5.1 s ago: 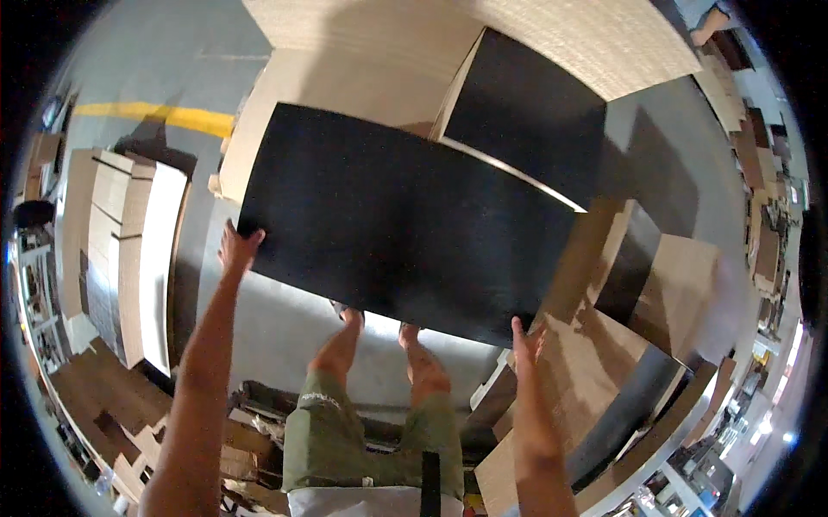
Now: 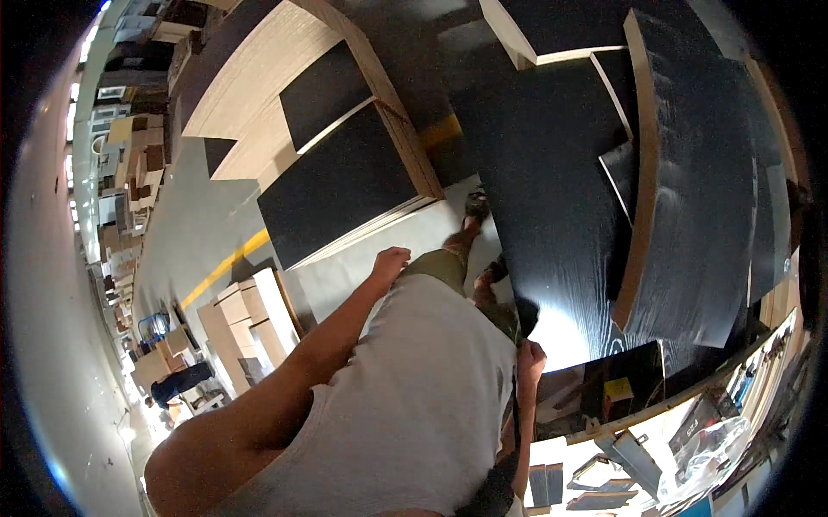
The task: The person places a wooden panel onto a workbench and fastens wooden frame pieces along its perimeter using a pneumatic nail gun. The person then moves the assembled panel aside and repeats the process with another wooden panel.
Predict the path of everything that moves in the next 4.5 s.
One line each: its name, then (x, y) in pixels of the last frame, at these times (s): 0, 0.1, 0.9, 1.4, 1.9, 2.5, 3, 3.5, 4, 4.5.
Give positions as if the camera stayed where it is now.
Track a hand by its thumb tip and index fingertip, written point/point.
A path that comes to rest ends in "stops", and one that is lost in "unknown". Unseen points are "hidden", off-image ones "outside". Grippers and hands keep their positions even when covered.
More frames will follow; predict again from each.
left hand: (408, 255)/(410, 253) (405, 269)/(407, 267) (385, 314)/(389, 311) (378, 296)/(384, 294) (362, 343)/(367, 345) (366, 359)/(371, 358) (365, 340)/(370, 342) (390, 343)/(392, 343) (431, 248)/(432, 248) (452, 197)/(451, 200)
right hand: (525, 341)/(521, 345) (523, 341)/(520, 344) (526, 337)/(522, 343) (525, 353)/(517, 350) (484, 355)/(489, 353) (493, 350)/(501, 348) (500, 361)/(505, 355) (514, 350)/(510, 351) (598, 346)/(582, 350) (632, 307)/(615, 311)

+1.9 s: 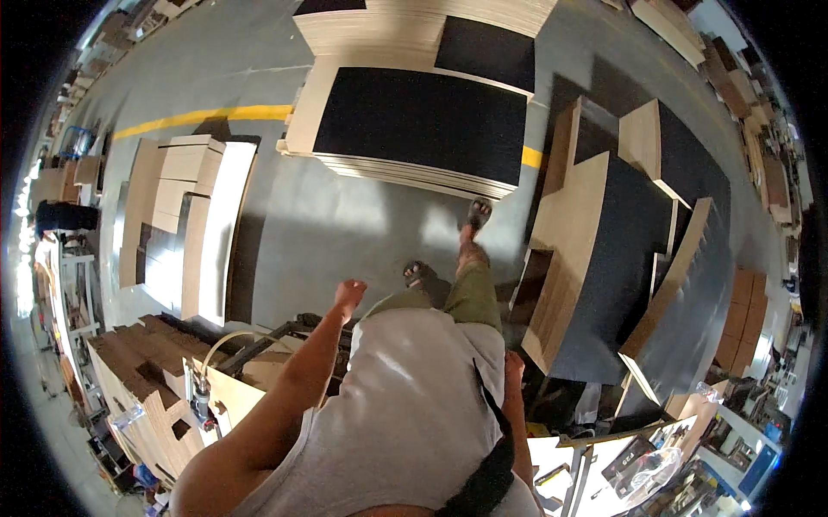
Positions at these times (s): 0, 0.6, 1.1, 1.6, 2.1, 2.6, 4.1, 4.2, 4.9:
black wood-grain panel: (688, 308) (688, 308) (688, 308) (688, 308) (688, 308) (689, 306) (609, 348) (594, 358) (423, 434)
left hand: (361, 282)/(361, 287) (359, 302)/(362, 303) (375, 280)/(377, 286) (393, 297)/(393, 299) (526, 234)/(521, 235) (552, 210)/(546, 211) (649, 227)/(634, 243) (637, 232)/(621, 249) (523, 387)/(498, 386)
right hand: (503, 349)/(502, 349) (502, 349)/(502, 350) (491, 363)/(492, 360) (524, 354)/(517, 355) (603, 370)/(588, 370) (619, 355)/(599, 356) (518, 411)/(508, 397) (481, 417)/(473, 402) (265, 340)/(274, 330)

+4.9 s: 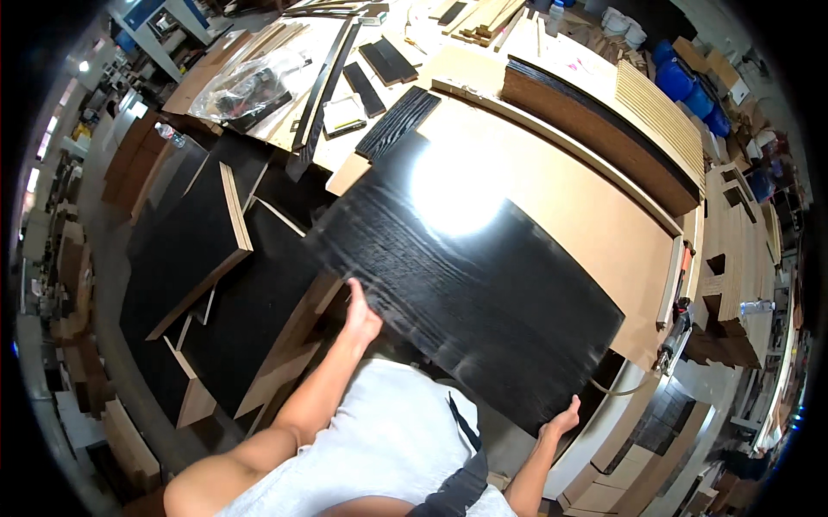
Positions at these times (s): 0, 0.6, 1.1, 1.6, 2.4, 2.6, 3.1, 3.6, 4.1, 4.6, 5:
black wood-grain panel: (466, 278) (517, 251) (513, 253) (527, 263) (591, 176) (594, 178) (604, 158) (556, 225) (549, 231) (555, 232) (564, 227)
left hand: (351, 276)/(378, 274) (442, 261)/(451, 273) (362, 221)/(364, 227) (354, 221)/(363, 223) (421, 68)/(433, 72) (437, 49)/(445, 56) (489, 63)/(483, 67) (462, 136)/(432, 148) (433, 172)/(405, 160) (474, 179)/(438, 162) (499, 176)/(462, 164)
right hand: (576, 395)/(567, 393) (615, 366)/(610, 368) (567, 394)/(559, 396) (565, 361)/(552, 359) (680, 322)/(685, 317) (690, 310)/(699, 322) (704, 281)/(702, 285) (656, 283)/(658, 304) (646, 315)/(639, 324) (633, 331)/(618, 350) (648, 330)/(635, 341)

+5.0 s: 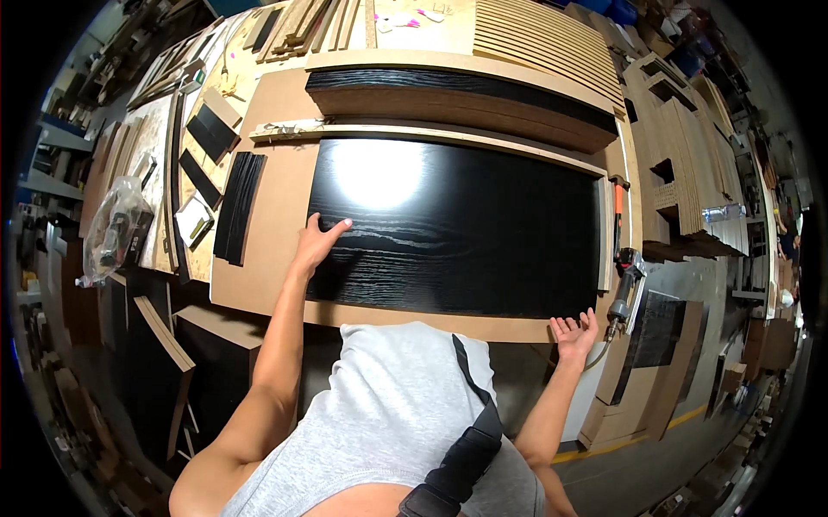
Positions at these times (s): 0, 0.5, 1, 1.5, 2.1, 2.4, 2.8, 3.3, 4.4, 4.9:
black wood-grain panel: (455, 226) (454, 224) (453, 224) (451, 247) stops
long black-faced wooden strip: (472, 61) (472, 61) (472, 61) (472, 61) (484, 72) (483, 110) (453, 178) (472, 174) (474, 164) (468, 165)
gray pneumatic nail gun: (626, 284) (626, 284) (626, 284) (626, 284) (626, 284) (626, 284) (626, 284) (626, 284) (644, 265) (619, 204)
left hand: (348, 222)/(315, 215) (328, 222)/(318, 220) (326, 207)/(316, 208) (398, 172)/(360, 141) (459, 78)/(449, 57) (465, 113)/(464, 87) (435, 184)/(430, 163) (464, 199)/(455, 181) (516, 181)/(528, 167) (518, 182)/(530, 168)
right hand: (588, 307)/(581, 311) (583, 314)/(570, 313) (567, 304)/(545, 292) (548, 318)/(536, 313) (536, 313)/(530, 320) (538, 310)/(531, 318) (541, 316)/(533, 317) (571, 333)/(568, 331) (637, 267)/(638, 269) (616, 211)/(612, 205)

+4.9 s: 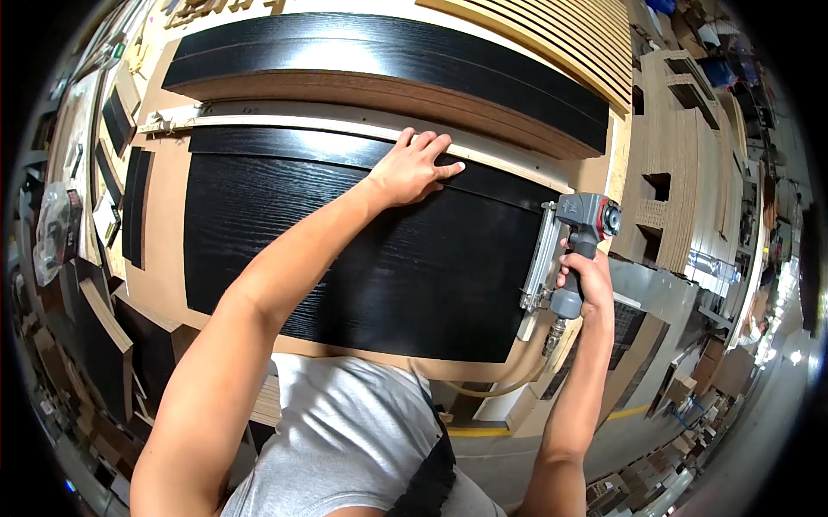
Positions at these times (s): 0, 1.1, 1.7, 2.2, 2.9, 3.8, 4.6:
long black-faced wooden strip: (373, 155) (344, 148) (346, 148) (321, 144) (291, 137) (268, 140) (260, 140)
gray pneumatic nail gun: (573, 252) (511, 225) (444, 200) (432, 195) (331, 165) (267, 163) (229, 157)
left hand: (440, 185)/(461, 167) (426, 181)/(443, 156) (347, 163)/(356, 136) (276, 159)/(261, 126) (251, 150)/(226, 128) (238, 160)/(207, 137) (228, 156)/(208, 139)
right hand: (566, 259)/(564, 246) (497, 242)/(495, 223) (428, 220)/(426, 201) (412, 218)/(412, 201) (311, 189)/(316, 173) (246, 188)/(251, 173) (209, 180)/(216, 167)

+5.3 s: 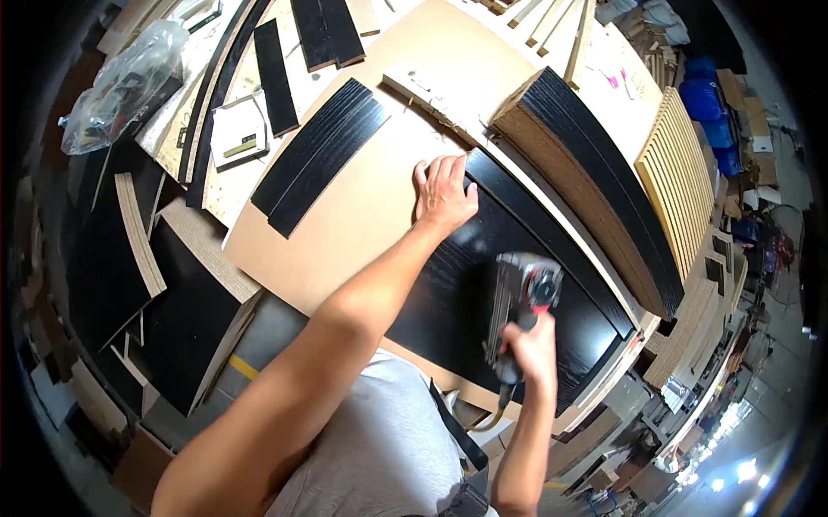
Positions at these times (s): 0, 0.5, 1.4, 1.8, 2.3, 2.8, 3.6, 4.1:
long black-faced wooden strip: (541, 222) (561, 241) hidden hidden hidden hidden hidden hidden
gray pneumatic nail gun: (523, 305) (485, 399) (479, 385) (447, 405) (275, 329) (159, 262) (148, 239) (157, 216)
brass-colored strip of nails: (241, 149) (241, 149) (241, 149) (241, 149) (241, 149) (244, 148) (249, 148) (211, 136)
left hand: (469, 185)/(460, 155) (470, 184)/(460, 152) (437, 394)/(490, 352) (336, 449)/(444, 400) (224, 297)/(279, 297) (138, 241)/(167, 235) (130, 233)/(156, 213) (145, 200)/(163, 193)
right hand: (506, 328)/(506, 322) (461, 416)/(464, 411) (463, 416)/(482, 385) (469, 405)/(478, 380) (339, 386)/(343, 366) (211, 328)/(239, 333) (262, 148)/(266, 138) (230, 135)/(222, 128)

